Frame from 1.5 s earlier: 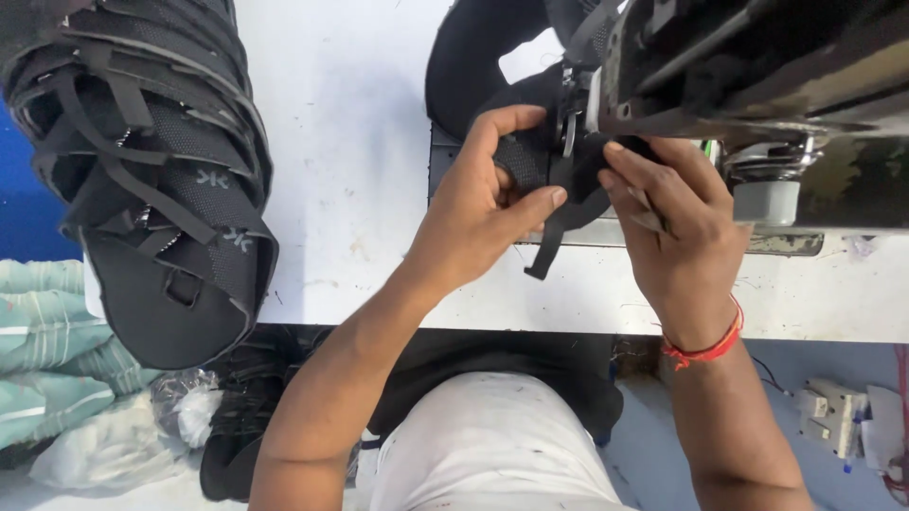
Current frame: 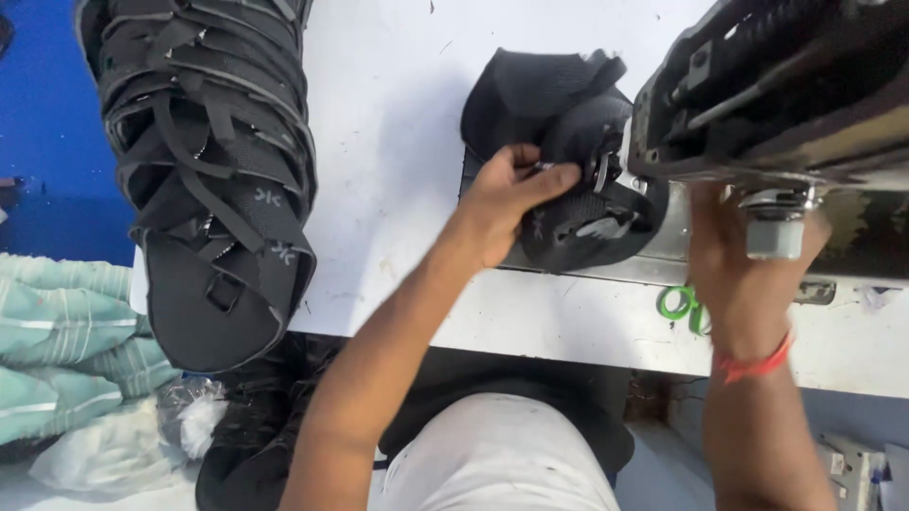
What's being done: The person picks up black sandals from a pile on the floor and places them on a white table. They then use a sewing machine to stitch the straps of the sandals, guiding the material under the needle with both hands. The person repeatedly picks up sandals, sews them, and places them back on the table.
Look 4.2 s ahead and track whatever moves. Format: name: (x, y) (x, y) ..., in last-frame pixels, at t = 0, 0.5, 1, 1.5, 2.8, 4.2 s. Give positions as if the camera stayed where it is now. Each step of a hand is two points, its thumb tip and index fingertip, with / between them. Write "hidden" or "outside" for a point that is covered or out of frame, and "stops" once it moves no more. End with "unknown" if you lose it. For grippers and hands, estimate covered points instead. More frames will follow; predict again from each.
black sandal upper with logo and straps: (594, 192) (557, 184) (562, 162) (558, 170) (549, 181) (554, 184)
flat black sandal piece with cutout: (518, 92) (425, 202) (427, 145) (447, 97) (366, 124) (410, 44)
small green thread snips: hidden (622, 255) (610, 255) (603, 262) (543, 201) (568, 290)
left hand: (576, 174)/(554, 162) (556, 189)/(513, 161) (555, 171)/(526, 133) (541, 157)/(526, 129) (450, 197)/(459, 166) (464, 108)/(428, 106)
right hand: (705, 173)/(709, 171) (618, 242)/(609, 189) (607, 248)/(611, 181) (608, 255)/(611, 182) (526, 213)/(563, 191) (515, 287)/(557, 260)

